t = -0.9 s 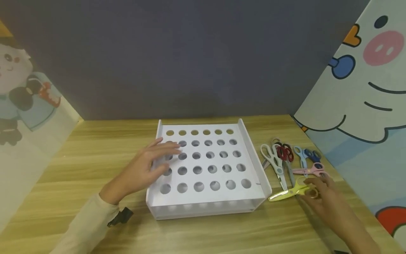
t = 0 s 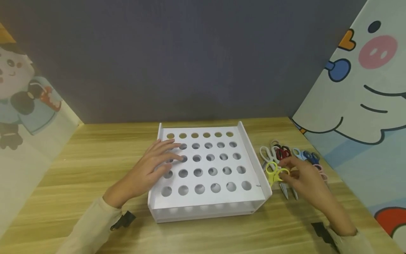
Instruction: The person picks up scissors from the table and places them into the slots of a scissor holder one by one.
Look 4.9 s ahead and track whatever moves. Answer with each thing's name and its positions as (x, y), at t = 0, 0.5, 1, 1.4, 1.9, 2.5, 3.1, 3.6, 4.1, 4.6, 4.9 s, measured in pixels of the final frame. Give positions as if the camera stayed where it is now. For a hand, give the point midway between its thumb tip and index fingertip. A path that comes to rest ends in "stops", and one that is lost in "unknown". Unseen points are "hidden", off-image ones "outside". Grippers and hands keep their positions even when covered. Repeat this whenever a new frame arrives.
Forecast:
yellow scissors: (275, 176) (276, 167) (274, 138) (279, 118) (265, 115) (254, 112) (250, 123) (243, 121) (232, 129) stops
right hand: (283, 172) (282, 162) (283, 129) (291, 113) (278, 111) (269, 109) (265, 111) (259, 114) (243, 124) (242, 128) (249, 128)

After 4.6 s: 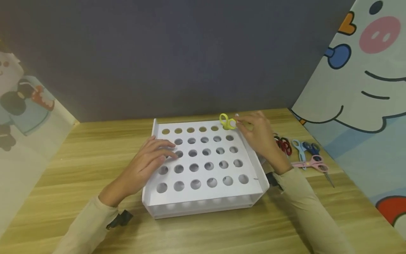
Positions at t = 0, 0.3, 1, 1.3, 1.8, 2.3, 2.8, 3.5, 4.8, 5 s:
red-handled scissors: (285, 152) (285, 152) (285, 152) (285, 152) (285, 152) (288, 154) (287, 152) (282, 143) (277, 120) (281, 116)
right hand: (238, 121) (245, 120) (259, 129) (268, 133) (279, 141) (281, 143) (280, 140) (276, 137) (281, 110) (286, 104)

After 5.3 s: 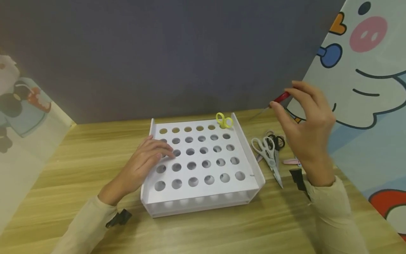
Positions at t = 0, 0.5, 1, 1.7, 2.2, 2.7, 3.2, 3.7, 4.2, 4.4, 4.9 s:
red-handled scissors: (271, 104) (251, 100) (219, 103) (202, 109) (200, 118) (201, 122) stops
right hand: (283, 95) (261, 91) (224, 93) (200, 104) (199, 120) (205, 121) (225, 126) (251, 122) (257, 129) (259, 135) (256, 142)

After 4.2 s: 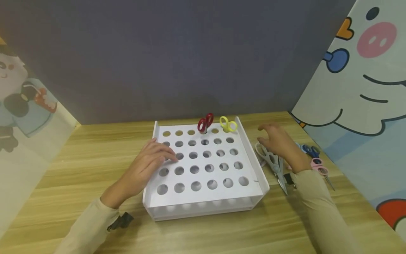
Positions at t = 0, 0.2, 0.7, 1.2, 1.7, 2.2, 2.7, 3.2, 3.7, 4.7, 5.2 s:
large white scissors: (275, 166) (275, 166) (275, 167) (276, 167) (276, 165) (273, 161) (271, 156) (268, 151) (268, 141) (291, 107) (267, 97)
right hand: (262, 134) (264, 139) (260, 146) (260, 149) (261, 145) (261, 141) (260, 136) (259, 132) (261, 124) (295, 95) (270, 87)

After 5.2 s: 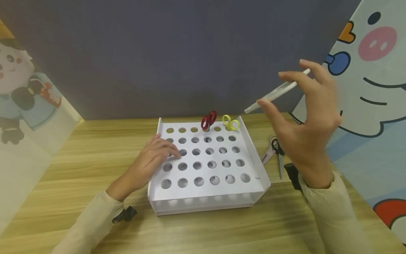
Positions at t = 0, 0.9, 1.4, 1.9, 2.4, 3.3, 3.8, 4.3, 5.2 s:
large white scissors: (274, 95) (190, 100) (181, 108) (179, 115) (181, 118) stops
right hand: (276, 85) (183, 85) (169, 93) (168, 111) (174, 112) (173, 118) (202, 121) (242, 124) (274, 132)

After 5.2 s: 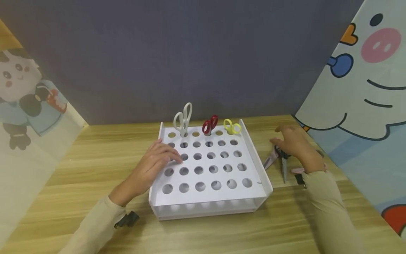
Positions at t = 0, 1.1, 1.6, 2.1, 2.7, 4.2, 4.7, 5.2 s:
black-handled scissors: (284, 158) (285, 158) (285, 157) (282, 153) (277, 140) hidden (246, 136) (245, 139)
right hand: (276, 135) (282, 148) (281, 148) (277, 142) (273, 128) (275, 110) (242, 132) (237, 139)

